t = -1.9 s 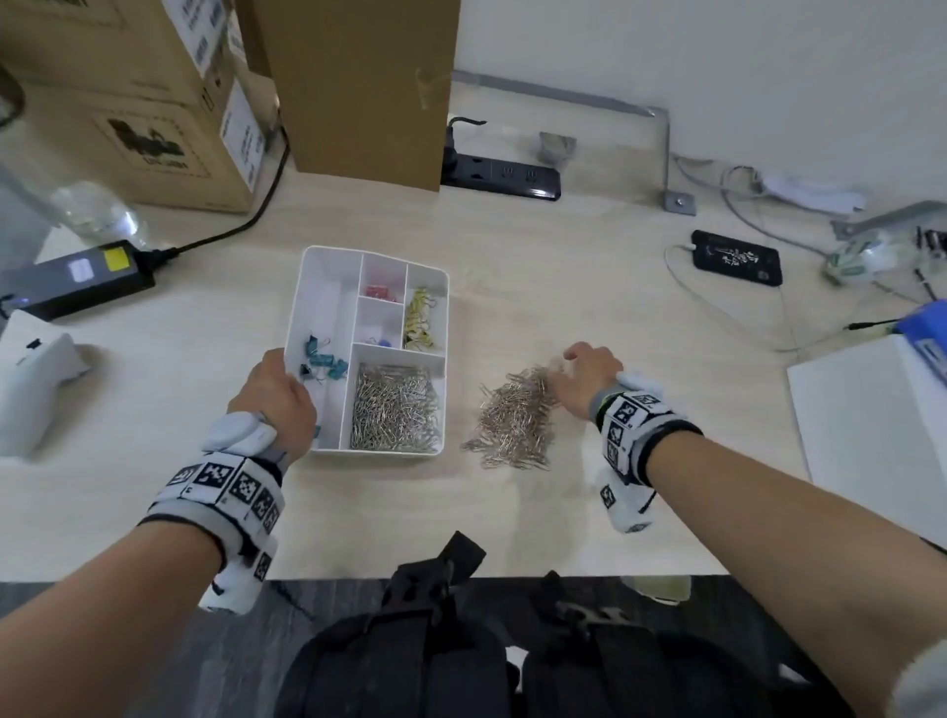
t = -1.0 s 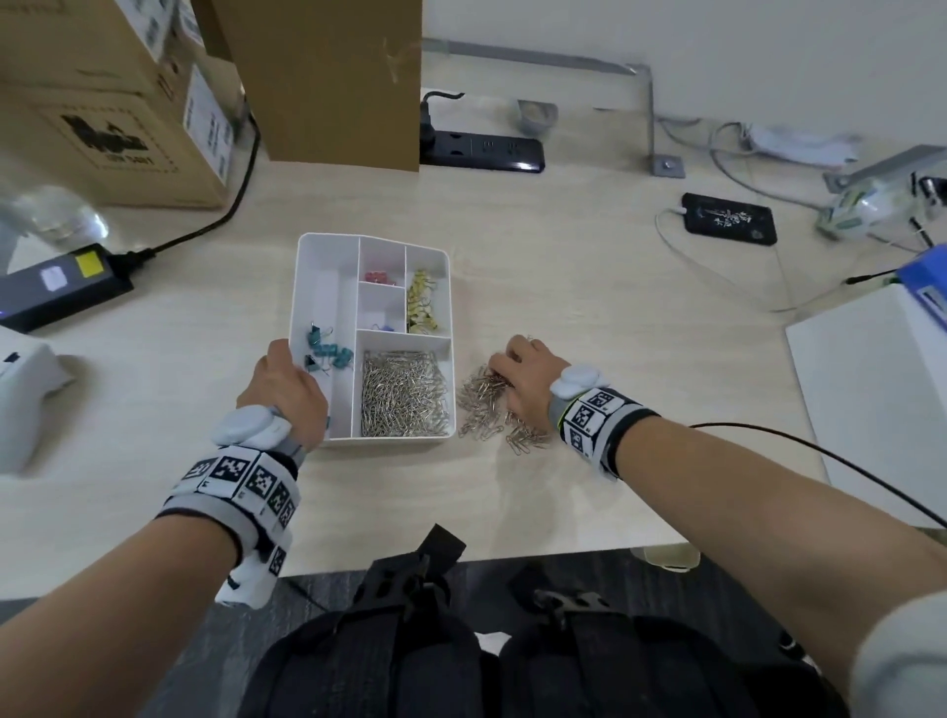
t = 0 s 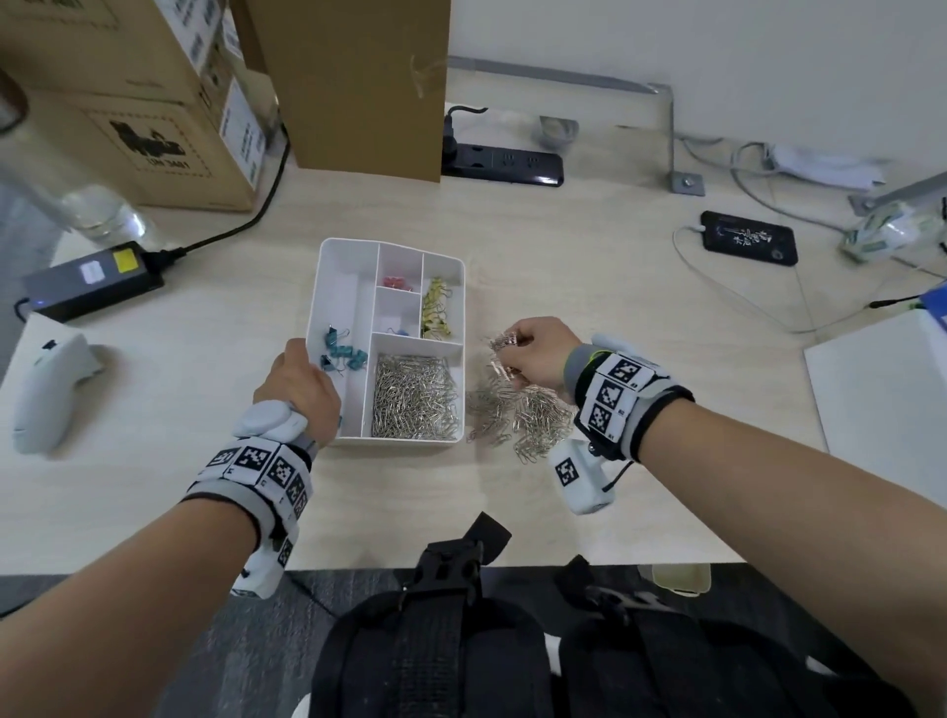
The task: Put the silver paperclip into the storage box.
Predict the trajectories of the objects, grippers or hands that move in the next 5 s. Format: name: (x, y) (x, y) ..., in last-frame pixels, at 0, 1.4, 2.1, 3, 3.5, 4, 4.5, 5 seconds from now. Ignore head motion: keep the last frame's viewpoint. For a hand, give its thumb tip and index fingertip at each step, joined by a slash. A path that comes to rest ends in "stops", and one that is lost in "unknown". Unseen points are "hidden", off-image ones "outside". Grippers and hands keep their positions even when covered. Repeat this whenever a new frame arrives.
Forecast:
white compartment storage box: (386, 342) (381, 340) (367, 348) (396, 340) (394, 341) (402, 345) stops
bunch of silver paperclips: (515, 400) (509, 405) (474, 400) (523, 418) (519, 421) (499, 410) (520, 413) (511, 408)
left hand: (309, 366)/(301, 366) (302, 366)/(300, 362) (289, 373)/(283, 373) (317, 364)/(311, 365) (318, 365)/(311, 362) (326, 366)/(316, 364) stops
right hand: (503, 353)/(505, 354) (516, 354)/(518, 354) (463, 413)/(465, 385) (510, 338)/(511, 334) (520, 433)/(523, 374) (513, 417)/(513, 385) (536, 372)/(541, 373) (489, 321)/(488, 332)

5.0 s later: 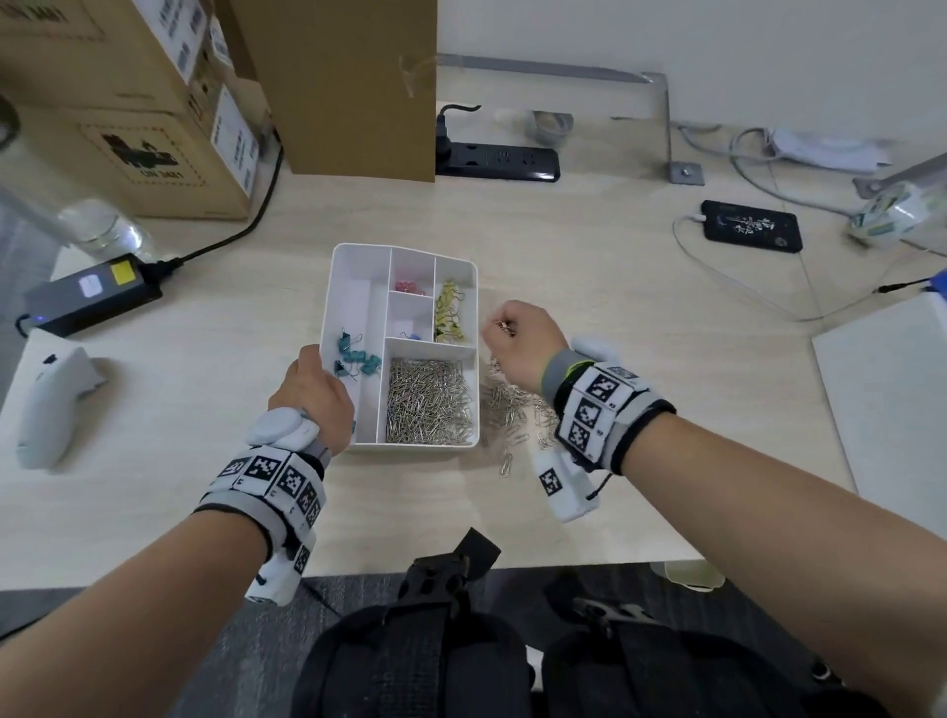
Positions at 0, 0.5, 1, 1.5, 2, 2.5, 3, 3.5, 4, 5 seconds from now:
white compartment storage box: (401, 346) (382, 344) (379, 342) (379, 343) (383, 344) (391, 344) (391, 344) (393, 342) (409, 338) (411, 338)
bunch of silver paperclips: (512, 407) (526, 413) (504, 415) (496, 424) (539, 419) (507, 436) (496, 418) (531, 420) (537, 423) (531, 405)
left hand: (324, 372)/(316, 372) (304, 371)/(296, 368) (302, 367)/(297, 365) (300, 370)/(297, 366) (304, 373)/(298, 369) (314, 369)/(307, 367) (313, 369)/(306, 368) (313, 369)/(308, 367) (332, 363)/(326, 358) (335, 362)/(328, 358)
right hand: (487, 320)/(486, 331) (539, 337)/(541, 337) (490, 378)/(502, 359) (506, 420)/(485, 399) (556, 359)/(543, 356) (447, 350)/(432, 343) (487, 422)/(482, 404) (547, 392)/(542, 384) (528, 377)/(529, 374) (512, 430)/(538, 378)

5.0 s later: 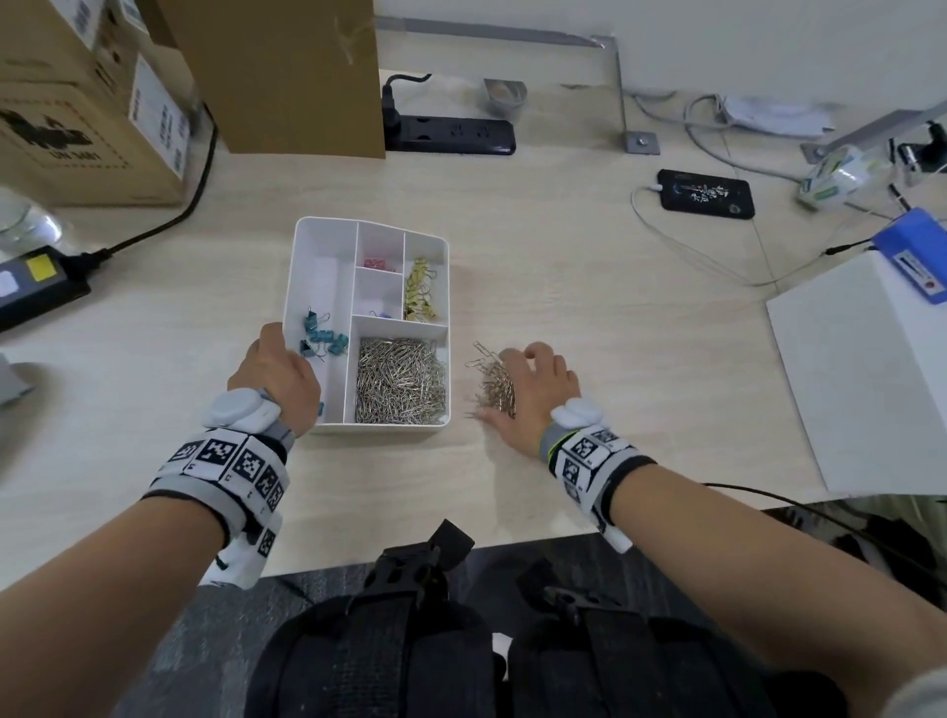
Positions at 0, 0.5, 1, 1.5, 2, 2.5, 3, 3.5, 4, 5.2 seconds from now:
bunch of silver paperclips: (496, 385) (497, 392) (482, 384) (493, 383) (488, 415) (496, 398) (468, 421) (508, 411) (498, 410) hidden
right hand: (478, 411)/(502, 357) (502, 433)/(505, 367) (504, 390)/(504, 374) (491, 323)/(501, 331) (448, 339)/(443, 328) (481, 341)/(487, 327) (459, 430)/(460, 405) (505, 397)/(510, 369) (484, 425)/(503, 394) (412, 342)/(421, 342)

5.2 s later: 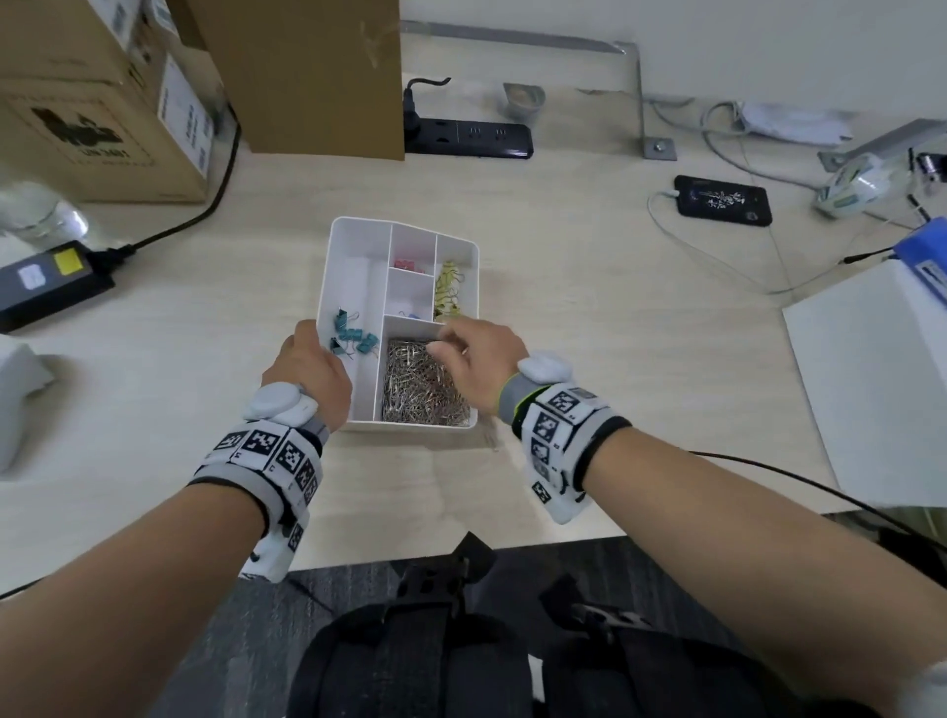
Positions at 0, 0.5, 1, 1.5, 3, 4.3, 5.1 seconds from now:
bunch of silver paperclips: hidden (534, 414) (523, 413) (501, 410) (494, 412) (521, 420) (521, 420)
right hand: (430, 343)/(439, 343) (549, 419)/(567, 379) (528, 426)/(533, 404) (514, 417)/(513, 413) (497, 444)/(497, 396) (505, 345)/(504, 346) (542, 407)/(547, 370)

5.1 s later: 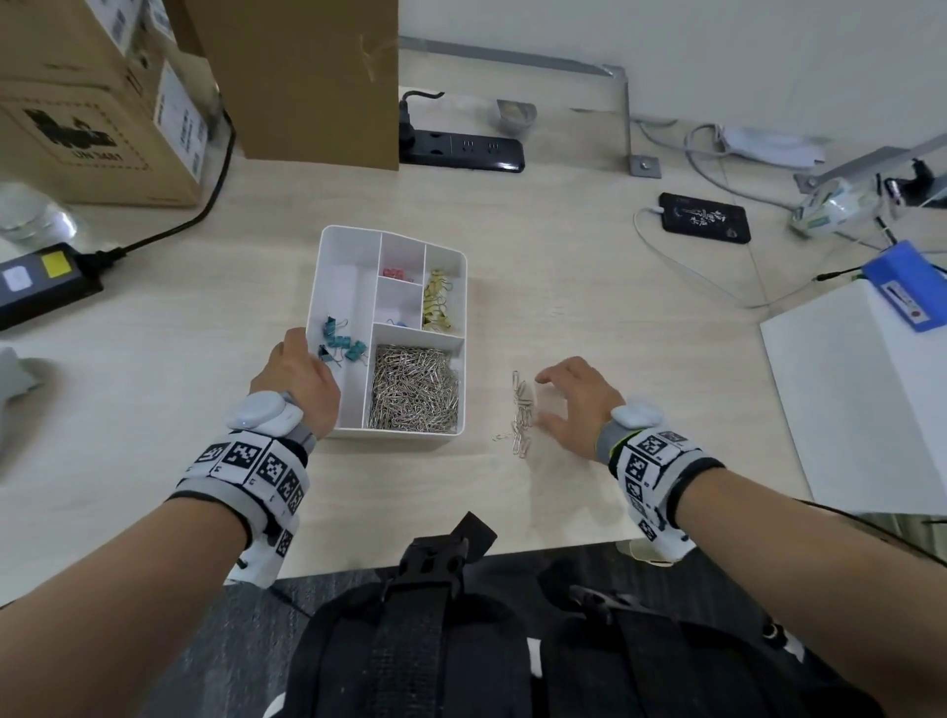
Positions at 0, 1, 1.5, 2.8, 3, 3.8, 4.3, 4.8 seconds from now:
white compartment storage box: (388, 332) (406, 329) stops
bunch of silver paperclips: (521, 413) (516, 413) (511, 412) (506, 427) (503, 426) (529, 409) (528, 406) (533, 413)
left hand: (310, 357)/(301, 347) (330, 354)/(322, 350) stops
right hand: (533, 414)/(537, 378) (512, 410)/(517, 410) (527, 413)/(512, 403) (499, 436)/(503, 421) (501, 434)/(504, 433) (513, 352)/(517, 350) (541, 423)/(525, 394) (535, 417)/(537, 416)

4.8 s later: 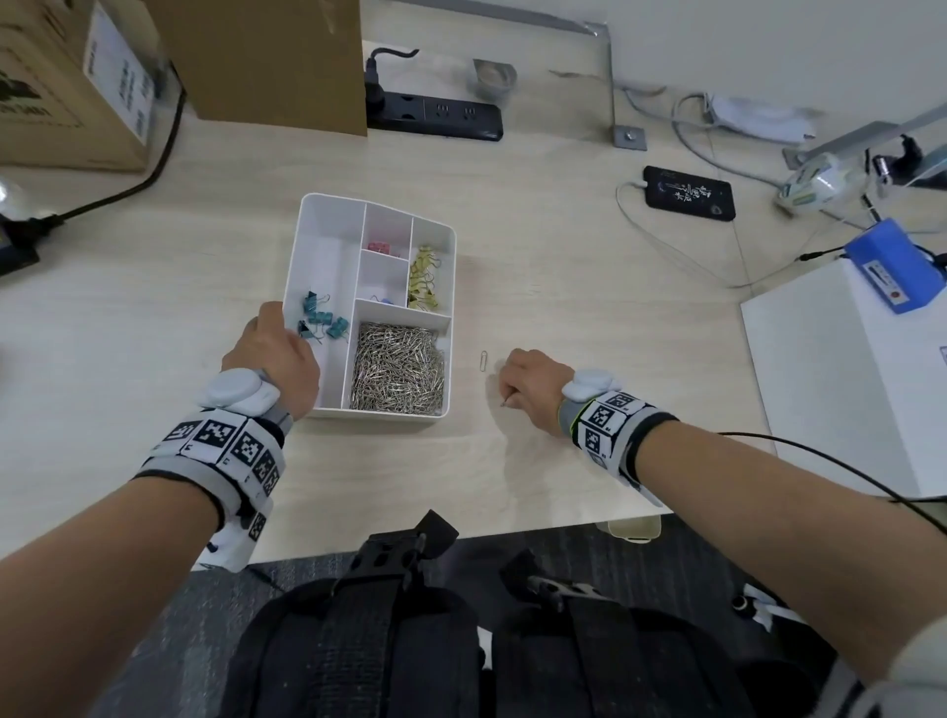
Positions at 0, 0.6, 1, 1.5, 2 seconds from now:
white compartment storage box: (370, 306) (372, 304) (372, 307) (394, 332) (411, 346)
bunch of silver paperclips: (503, 395) (476, 354) (470, 331) (384, 388) (384, 388)
left hand: (283, 334)/(277, 328) (284, 332)/(277, 329) (288, 332)/(278, 326) (308, 331)/(310, 318) (330, 291)/(299, 251)
right hand: (508, 399)/(510, 398) (489, 360)/(483, 358) (484, 328)/(485, 333) (498, 335)/(475, 302) (511, 374)/(513, 375)

